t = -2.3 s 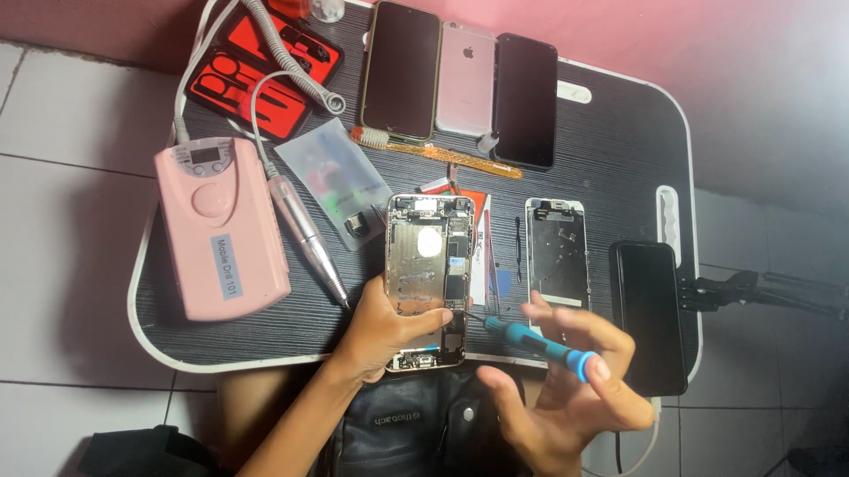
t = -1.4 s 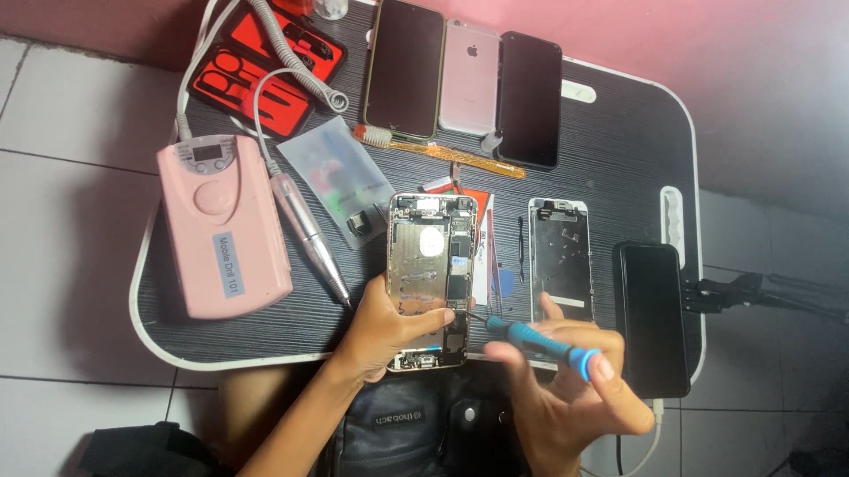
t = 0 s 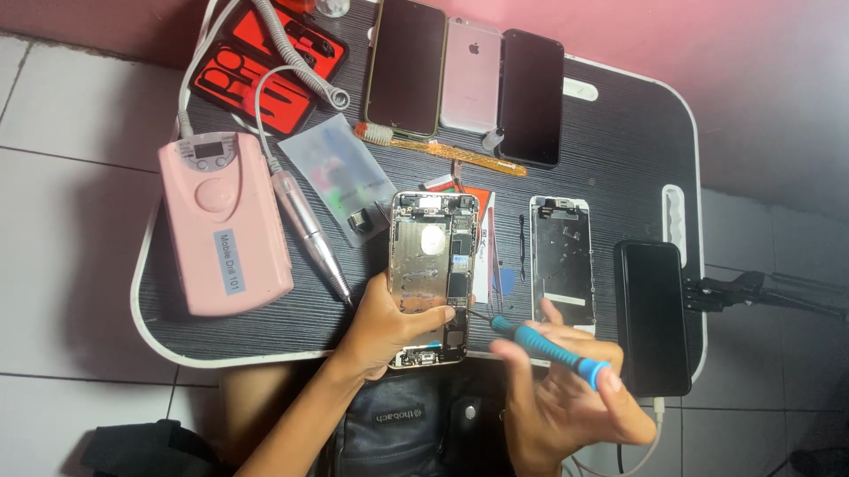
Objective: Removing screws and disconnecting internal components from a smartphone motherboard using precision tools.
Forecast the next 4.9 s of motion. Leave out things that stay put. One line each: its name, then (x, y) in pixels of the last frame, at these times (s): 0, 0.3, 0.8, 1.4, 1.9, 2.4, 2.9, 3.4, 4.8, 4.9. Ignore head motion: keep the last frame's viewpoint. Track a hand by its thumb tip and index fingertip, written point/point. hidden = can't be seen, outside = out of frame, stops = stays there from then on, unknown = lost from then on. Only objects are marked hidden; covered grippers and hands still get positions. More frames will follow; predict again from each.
blue precision screwdriver: (540, 343) (539, 338) (544, 341) (542, 337) (542, 335) (535, 336) (567, 355) (552, 349) (487, 352) (489, 353)
right hand: (506, 343)/(603, 370) (471, 363)/(585, 365) (478, 364)/(603, 366) (524, 334)/(608, 366) (518, 345)/(605, 358) (527, 356)/(593, 362) (554, 361)/(639, 386) (532, 353)/(623, 382) (457, 333)/(462, 325) (458, 330)/(462, 325)

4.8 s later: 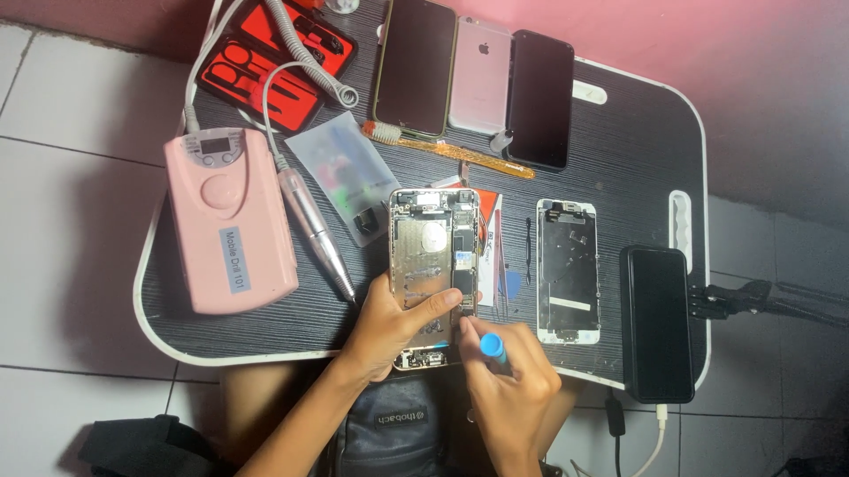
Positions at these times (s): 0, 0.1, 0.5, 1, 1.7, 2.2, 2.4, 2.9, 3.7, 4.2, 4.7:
blue precision screwdriver: (495, 352) (496, 354) (505, 346) (497, 355) (478, 329) (485, 319) (486, 320) (501, 338) (502, 355) (470, 341) (476, 323)
left hand: (454, 304)/(457, 273) (448, 302)/(449, 274) (449, 300)/(451, 272) (448, 300)/(450, 274) (448, 304)/(454, 276) (448, 305)/(452, 278) (449, 304)/(454, 277) (447, 304)/(450, 275) (445, 296)/(447, 272) (437, 286)/(445, 277) (438, 287)/(447, 272)
right hand: (465, 332)/(469, 325) (465, 330)/(469, 324) (475, 325)/(472, 326) (460, 331)/(472, 308) (454, 326)/(475, 306) (456, 325)/(473, 308) (455, 327)/(471, 308) (450, 341)/(477, 300) (465, 331)/(474, 324) (444, 309)/(458, 295) (446, 303)/(460, 302)

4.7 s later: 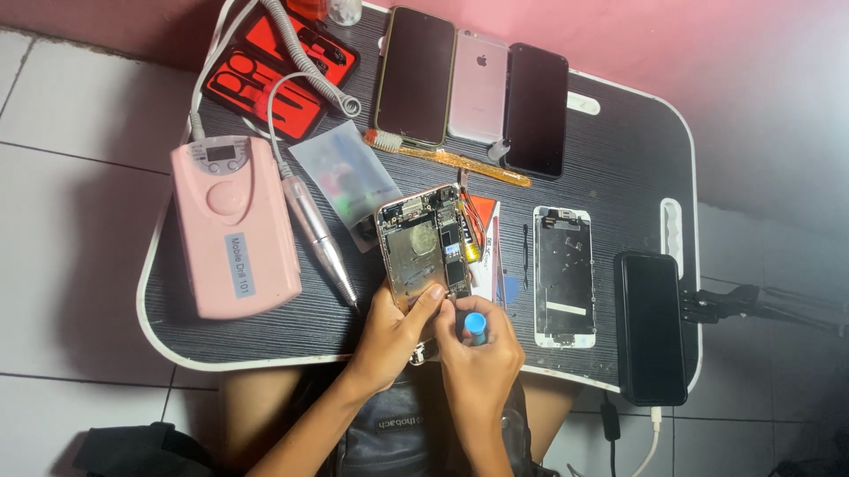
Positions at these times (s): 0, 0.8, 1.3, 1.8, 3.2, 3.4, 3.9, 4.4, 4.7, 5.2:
blue precision screwdriver: (475, 330) (481, 346) (456, 340) (471, 333) (589, 352) (581, 353) (581, 350) (577, 344) (604, 312) (597, 346)
left hand: (438, 294)/(447, 280) (433, 291)/(440, 272) (433, 291)/(442, 278) (435, 294)/(439, 277) (452, 313)/(452, 276) (453, 318)/(455, 272) (441, 318)/(437, 281) stops
right hand: (446, 310)/(459, 309) (443, 317)/(467, 296) (447, 312)/(458, 300) (446, 313)/(466, 298) (548, 332)/(555, 319) (543, 335)/(548, 319) (541, 331)/(547, 316) (542, 328)/(547, 312) (586, 305)/(586, 294) (562, 330)/(564, 310)

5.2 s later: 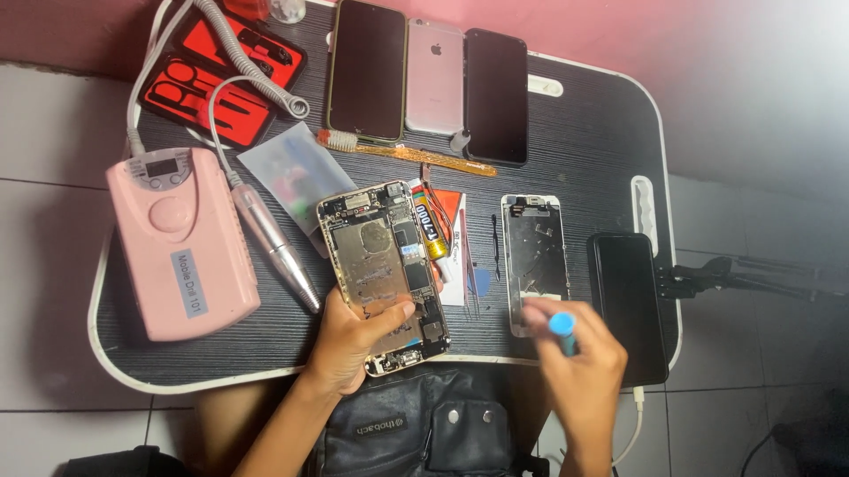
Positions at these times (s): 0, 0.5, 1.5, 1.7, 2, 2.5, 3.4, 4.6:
blue precision screwdriver: (564, 334) (445, 351) (568, 297) (564, 299) (561, 296) (552, 301) (549, 212) (472, 310)
right hand: (528, 320)/(529, 301) (453, 354)/(440, 322) (526, 305)/(545, 288) (535, 301)/(540, 295) (533, 301)/(539, 299) (526, 299)/(537, 282) (528, 219)/(528, 221) (432, 318)/(433, 292)

